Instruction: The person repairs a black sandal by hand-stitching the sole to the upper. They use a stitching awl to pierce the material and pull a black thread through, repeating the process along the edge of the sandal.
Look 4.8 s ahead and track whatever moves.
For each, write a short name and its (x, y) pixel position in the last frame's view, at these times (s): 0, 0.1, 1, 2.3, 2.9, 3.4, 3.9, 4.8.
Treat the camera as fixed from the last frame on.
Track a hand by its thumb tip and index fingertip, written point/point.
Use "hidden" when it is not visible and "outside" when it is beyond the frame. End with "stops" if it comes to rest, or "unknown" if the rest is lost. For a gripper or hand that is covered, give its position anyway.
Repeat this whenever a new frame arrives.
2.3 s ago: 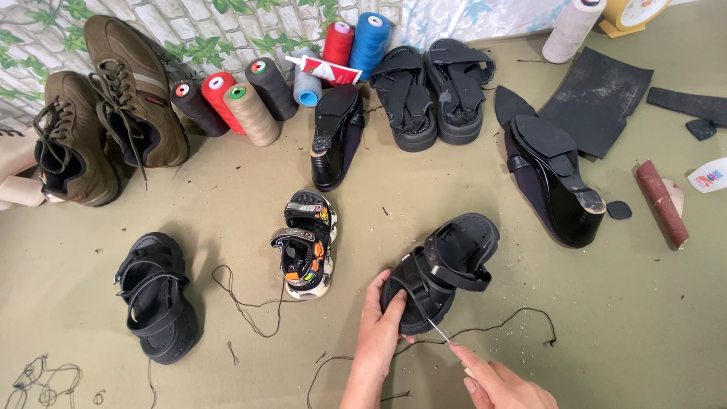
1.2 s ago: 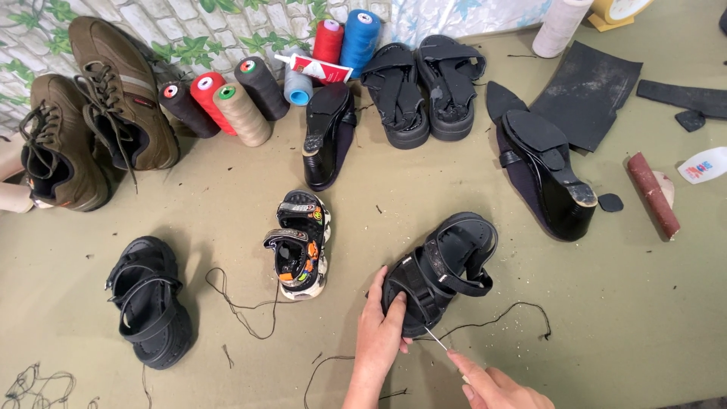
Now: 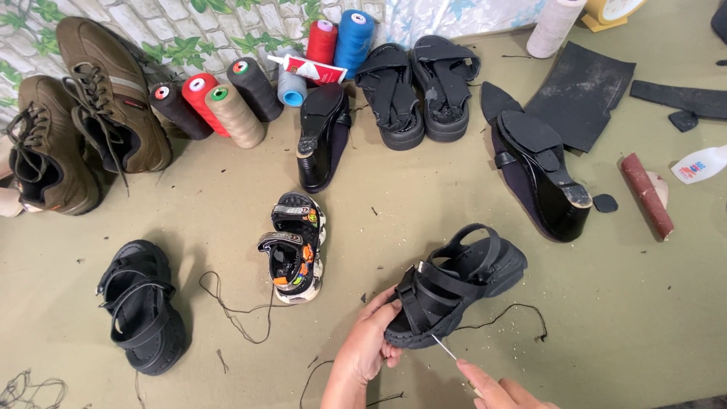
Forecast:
wooden-handled stitching awl: (452, 356) (452, 355) (446, 344) (454, 344) (455, 345) (450, 341) (457, 355) (436, 333)
left hand: (399, 306)/(405, 288) (399, 304)/(405, 288) (407, 334)/(401, 309) (407, 336)/(409, 299) (408, 336)/(410, 299) (410, 332)/(415, 310) (400, 338)/(411, 312) (394, 341)/(403, 320)

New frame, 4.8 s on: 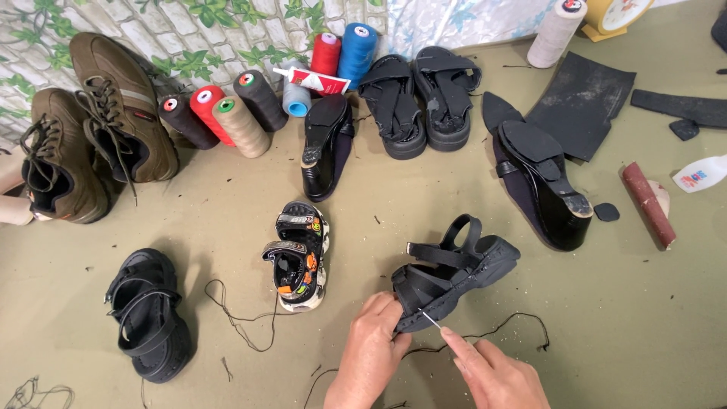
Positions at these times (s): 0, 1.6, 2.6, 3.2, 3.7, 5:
black strappy sandal: (452, 275) (451, 276) (441, 261) (436, 264) (426, 259) (435, 261)
wooden-handled stitching awl: (438, 326) hidden (451, 305) (452, 304) (446, 297) (446, 311)
left hand: (397, 334)/(406, 313) (401, 323)/(404, 302) (407, 307)/(404, 293) (404, 314)/(395, 301) (404, 313)/(375, 278) (410, 311)/(415, 292)

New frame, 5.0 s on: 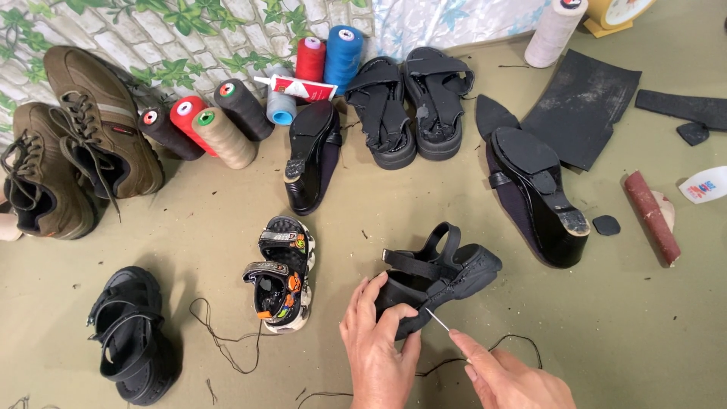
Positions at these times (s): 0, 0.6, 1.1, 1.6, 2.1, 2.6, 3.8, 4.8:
wooden-handled stitching awl: (448, 329) (448, 329) (455, 353) (440, 335) (433, 327) (446, 347) (435, 331) (435, 342)
right hand: (479, 374)/(459, 330) (475, 371)/(455, 329) (461, 363)/(443, 332) (451, 362)/(441, 329) (449, 355)/(437, 323) (453, 353)/(432, 325) (443, 353)/(435, 323) (436, 342)/(422, 318)

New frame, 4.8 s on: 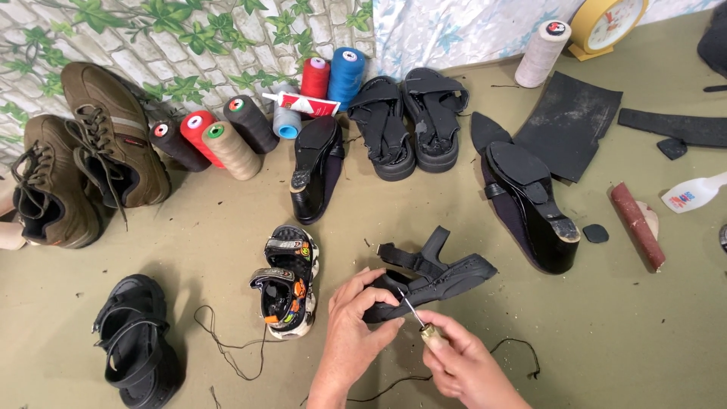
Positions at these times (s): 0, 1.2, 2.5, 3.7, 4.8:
black strappy sandal: (427, 281) (435, 276) (438, 282) (437, 281) (443, 286)
black stitching thread: (411, 378) (411, 378) (426, 360) (420, 353) (420, 353)
left hand: (398, 323)/(398, 306) (411, 317)/(406, 301) (419, 309)/(418, 311) (403, 315)/(406, 317) (422, 308)/(429, 300)
right hand: (431, 340)/(417, 317) (506, 372)/(508, 378) (436, 297)/(436, 293) (441, 308)/(439, 317) (445, 316)/(439, 309)

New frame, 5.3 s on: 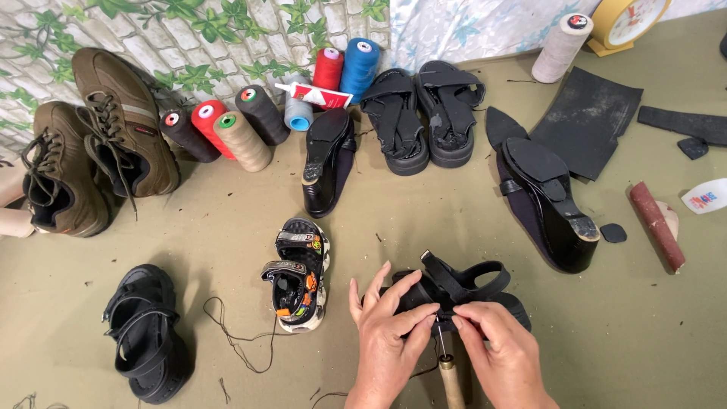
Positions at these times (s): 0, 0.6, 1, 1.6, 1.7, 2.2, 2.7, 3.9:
wooden-handled stitching awl: (448, 368) (448, 368) (448, 368) (443, 366) (444, 362) (443, 357) (445, 355) (457, 351)
black stitching thread: (432, 368) (429, 370) (427, 370) (425, 371) (418, 374) (337, 402) (341, 401) (436, 363)
right hand: (458, 320)/(457, 312) (457, 327)/(453, 323) (458, 327)/(454, 324) (441, 380)/(454, 346) (430, 380)/(432, 350) (427, 368)/(427, 348) (429, 367)/(433, 342) (444, 362)/(445, 333)

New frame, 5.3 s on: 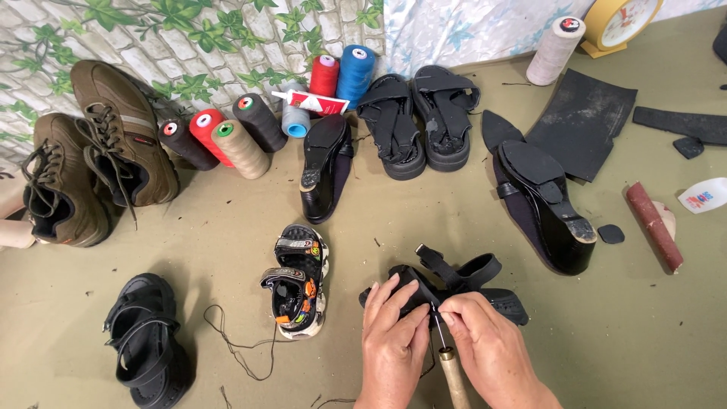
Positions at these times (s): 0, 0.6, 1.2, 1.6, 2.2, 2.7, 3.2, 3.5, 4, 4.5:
black strappy sandal: (445, 289) (440, 286) (442, 285) (453, 311) (457, 300) (455, 288) (450, 283) (452, 282) (449, 276) (469, 297)
wooden-handled stitching awl: (449, 361) (449, 361) (449, 361) (433, 369) (438, 356) (434, 339) (433, 337) (433, 336) (435, 329) (450, 350)
black stitching thread: (431, 364) (427, 369) (426, 371) (419, 375) (419, 376) (420, 378) (421, 379) (422, 377) (423, 375) (431, 372)
left hand: (423, 312)/(428, 308) (425, 312)/(428, 320) (428, 313)/(425, 314) (420, 310)/(425, 312) (418, 310)/(423, 316) (415, 306)/(419, 309) (412, 294)/(417, 292) (414, 292)/(418, 293) (409, 291)/(414, 290) (424, 307)/(430, 307)
right hand: (450, 316)/(447, 314) (437, 305)/(433, 308) (435, 313)/(426, 314) (436, 377)/(449, 377) (435, 377)/(439, 374) (432, 363)/(443, 353) (431, 360)/(442, 349) (432, 358)/(443, 349) (434, 353)/(438, 335) (445, 369)/(450, 345)

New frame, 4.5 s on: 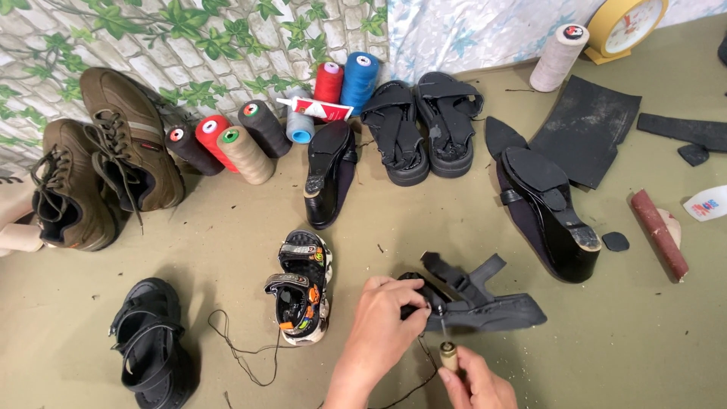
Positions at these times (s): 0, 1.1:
wooden-handled stitching awl: (449, 353) (458, 339)
left hand: (423, 311)/(429, 310) (431, 292)/(441, 301)
right hand: (444, 373)/(449, 349) (450, 362)/(462, 302)

